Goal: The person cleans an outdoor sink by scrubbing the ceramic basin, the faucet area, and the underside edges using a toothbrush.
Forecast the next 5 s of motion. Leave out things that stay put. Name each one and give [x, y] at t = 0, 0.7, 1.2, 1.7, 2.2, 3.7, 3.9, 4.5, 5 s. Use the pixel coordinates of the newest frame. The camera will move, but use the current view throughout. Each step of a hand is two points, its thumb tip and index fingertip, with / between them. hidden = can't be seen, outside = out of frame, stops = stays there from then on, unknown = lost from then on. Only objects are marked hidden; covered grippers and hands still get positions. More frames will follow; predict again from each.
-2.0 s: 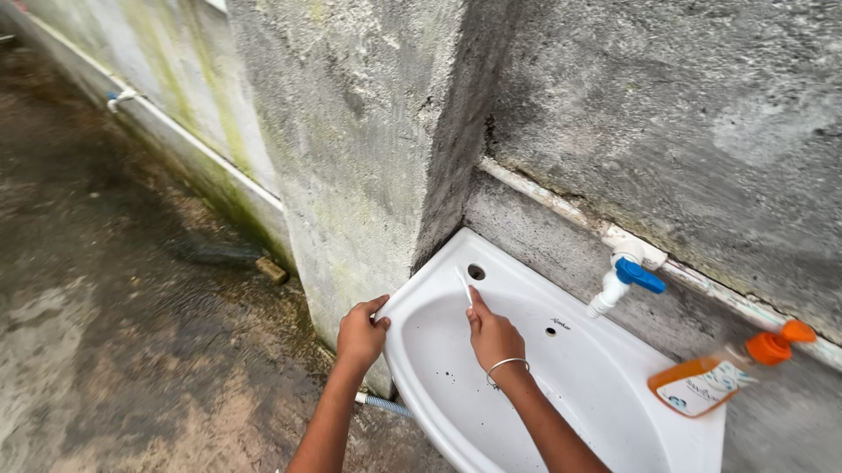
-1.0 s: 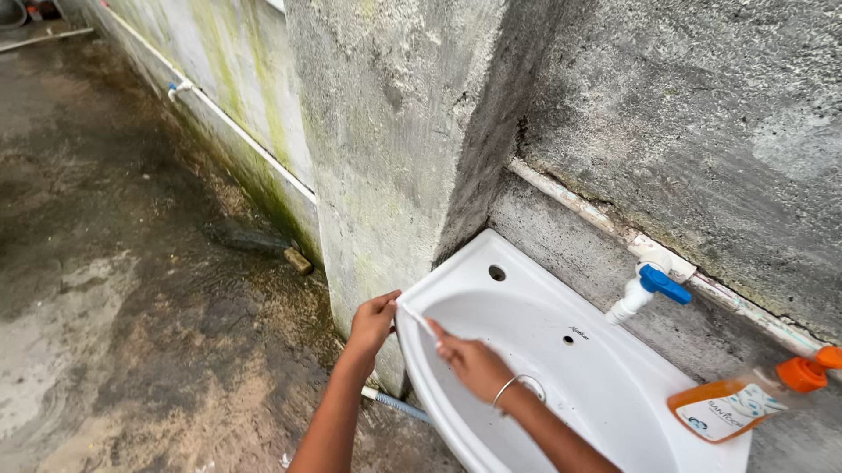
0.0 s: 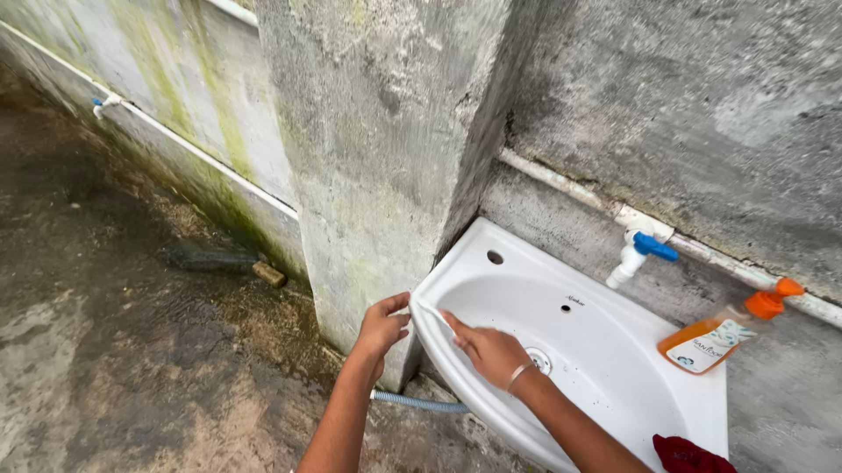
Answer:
white and pink toothbrush: [445, 321] [437, 326] [451, 328] [507, 347] [454, 358] [463, 388] [507, 449] outside [532, 472]
left hand: [407, 316]/[408, 296] [415, 328]/[411, 289] [395, 335]/[405, 297] [385, 343]/[390, 306] [406, 322]/[420, 293] [420, 369]/[450, 338] [423, 364]/[450, 340] [419, 375]/[454, 348] [439, 424]/[491, 393]
right hand: [461, 343]/[446, 314] [452, 345]/[441, 332] [465, 345]/[452, 327] [511, 364]/[505, 349] [445, 362]/[455, 346] [452, 403]/[463, 399] [502, 448]/[501, 464] outside outside

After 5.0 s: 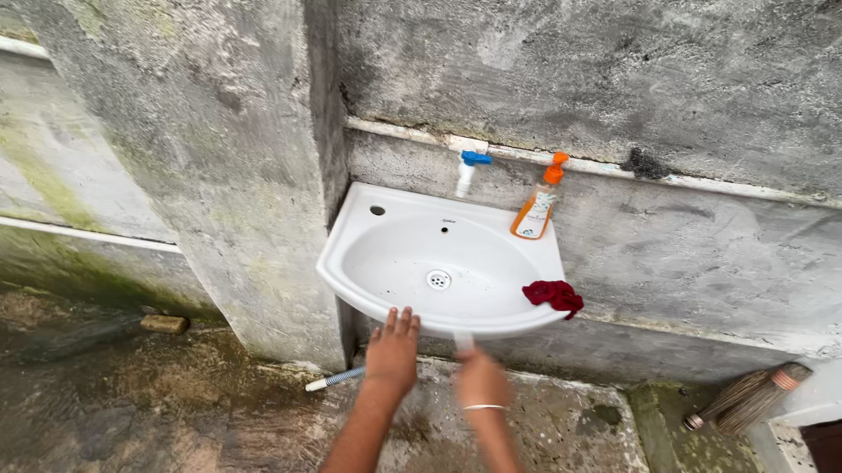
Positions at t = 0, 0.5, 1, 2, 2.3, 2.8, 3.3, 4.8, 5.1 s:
white and pink toothbrush: [464, 347] [457, 343] [425, 333] [413, 329] [434, 333] [410, 326] [373, 307] [424, 325] [420, 310]
left hand: [390, 349]/[418, 310] [403, 350]/[415, 314] [390, 351]/[413, 313] [346, 340]/[373, 298] [348, 326]/[373, 295] [335, 320]/[345, 274] [330, 310]/[337, 269] [344, 305]/[341, 280] [315, 299]/[313, 282]
right hand: [464, 357]/[463, 360] [459, 352]/[459, 358] [438, 352]/[438, 356] [412, 340]/[417, 342] [429, 335]/[435, 334] [410, 327]/[415, 333] [369, 310]/[376, 314] [426, 328]/[436, 331] [427, 315]/[431, 316]

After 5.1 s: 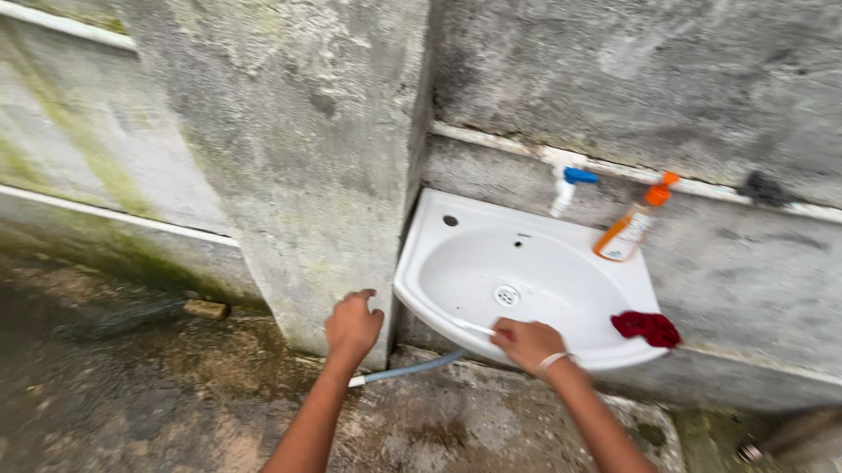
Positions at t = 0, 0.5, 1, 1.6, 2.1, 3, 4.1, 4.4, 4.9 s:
white and pink toothbrush: [484, 331] [446, 299] [440, 296] [460, 251] [418, 292] [428, 293] [554, 379] [491, 374] [537, 385]
left hand: [376, 313]/[372, 294] [374, 302]/[375, 283] [382, 298]/[389, 282] [402, 299]/[392, 274] [407, 295]/[391, 276] [383, 303]/[387, 286] [426, 352]/[439, 317] [427, 358]/[439, 317] [450, 376]/[475, 336]
right hand: [493, 338]/[495, 339] [454, 297]/[451, 294] [445, 299]/[444, 300] [468, 263]/[467, 263] [444, 292]/[437, 292] [432, 299]/[438, 304] [553, 385]/[560, 394] [492, 384]/[495, 384] [539, 399]/[545, 397]

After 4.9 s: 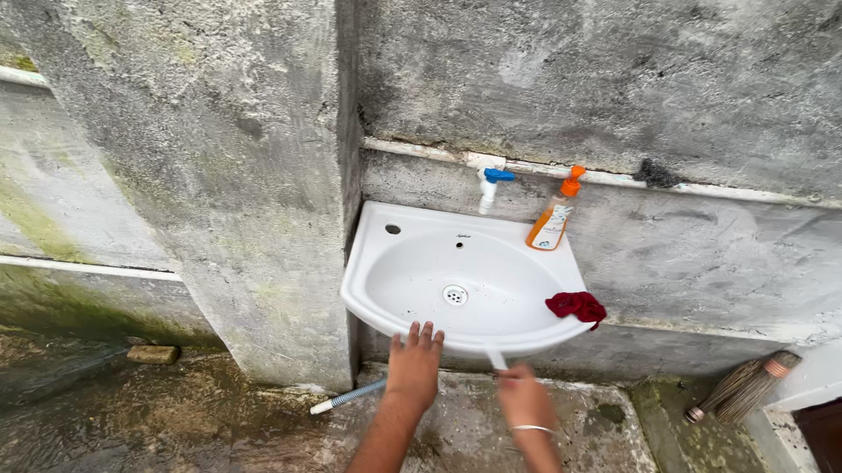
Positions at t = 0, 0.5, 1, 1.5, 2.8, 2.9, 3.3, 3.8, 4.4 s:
white and pink toothbrush: [500, 367] [536, 366] [556, 351] [565, 342] [592, 319] [590, 318] [551, 344] [566, 336] [544, 351]
dark red cloth: [576, 306] [576, 306] [576, 306] [576, 306] [575, 317] [577, 313] [507, 339] [486, 339] [486, 341]
left hand: [420, 369]/[439, 329] [455, 375]/[451, 345] [464, 382]/[461, 345] [464, 383]/[460, 344] [565, 330]/[557, 314] [558, 321]/[555, 312] [497, 341]/[486, 328] [507, 365]/[502, 333] [510, 378]/[501, 334]
right hand: [503, 379]/[508, 376] [543, 373]/[545, 373] [556, 356]/[555, 360] [567, 358]/[566, 353] [600, 327]/[600, 331] [597, 325]/[595, 329] [555, 350]/[554, 346] [565, 336]/[568, 335] [552, 358]/[550, 355]

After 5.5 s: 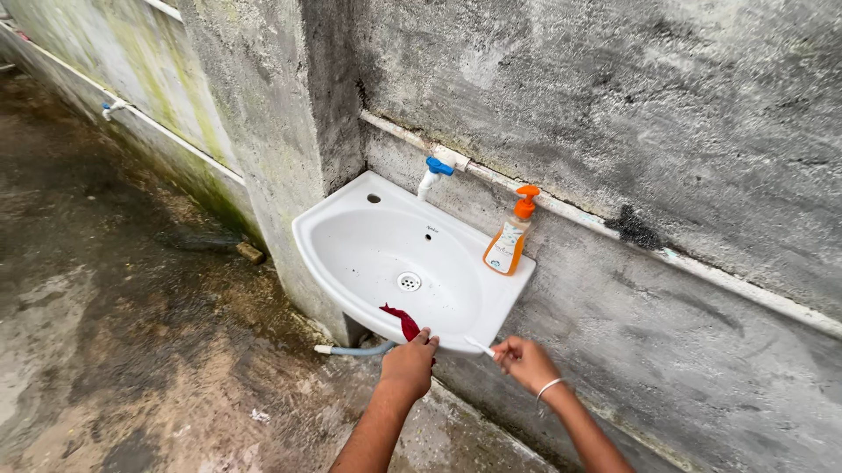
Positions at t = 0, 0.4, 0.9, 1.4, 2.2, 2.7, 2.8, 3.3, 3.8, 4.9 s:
white and pink toothbrush: [491, 352] [489, 343] [509, 318] [531, 329] [490, 295] [505, 325] [510, 328] [544, 346] [577, 376] [597, 351]
dark red cloth: [405, 323] [406, 317] [437, 327] [431, 323] [426, 261] [429, 312] stops
left hand: [423, 364]/[433, 339] [436, 347]/[437, 340] [444, 349]/[449, 332] [424, 336]/[425, 333] [430, 263]/[427, 249] [440, 292]/[439, 261] [440, 292]/[442, 267] [473, 332]/[473, 306] [485, 402]/[490, 356] [482, 377]/[483, 332]
right hand: [494, 355]/[492, 357] [496, 345]/[494, 346] [515, 323]/[513, 321] [537, 332]/[540, 330] [492, 305]/[492, 300] [498, 338]/[505, 327] [501, 341]/[509, 330] [542, 365]/[542, 347] [577, 402]/[576, 378] [595, 375]/[597, 360]

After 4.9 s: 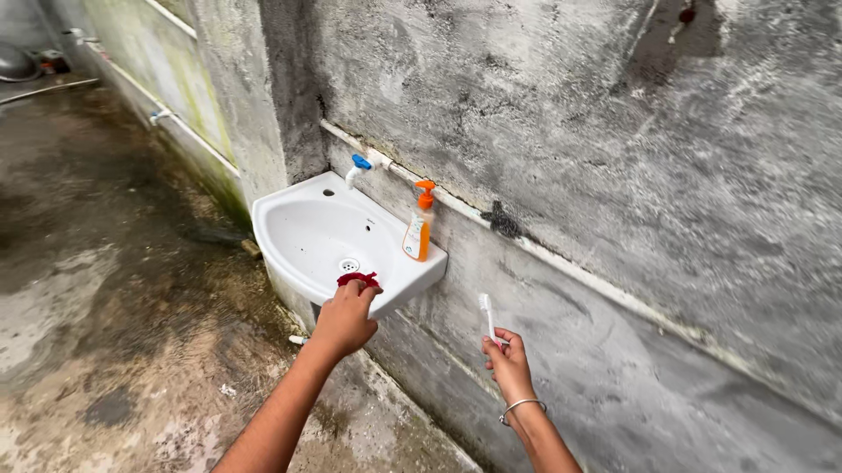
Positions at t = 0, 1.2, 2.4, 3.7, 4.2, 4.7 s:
white and pink toothbrush: [491, 325] [421, 288] [427, 286] [425, 291] [433, 285] [421, 281]
left hand: [370, 322]/[378, 288] [399, 305]/[397, 288] stops
right hand: [484, 343]/[493, 334] [419, 299]/[422, 285] [423, 295]/[421, 291] [421, 302]/[420, 295] [427, 294]/[426, 289] [423, 293]/[421, 289]

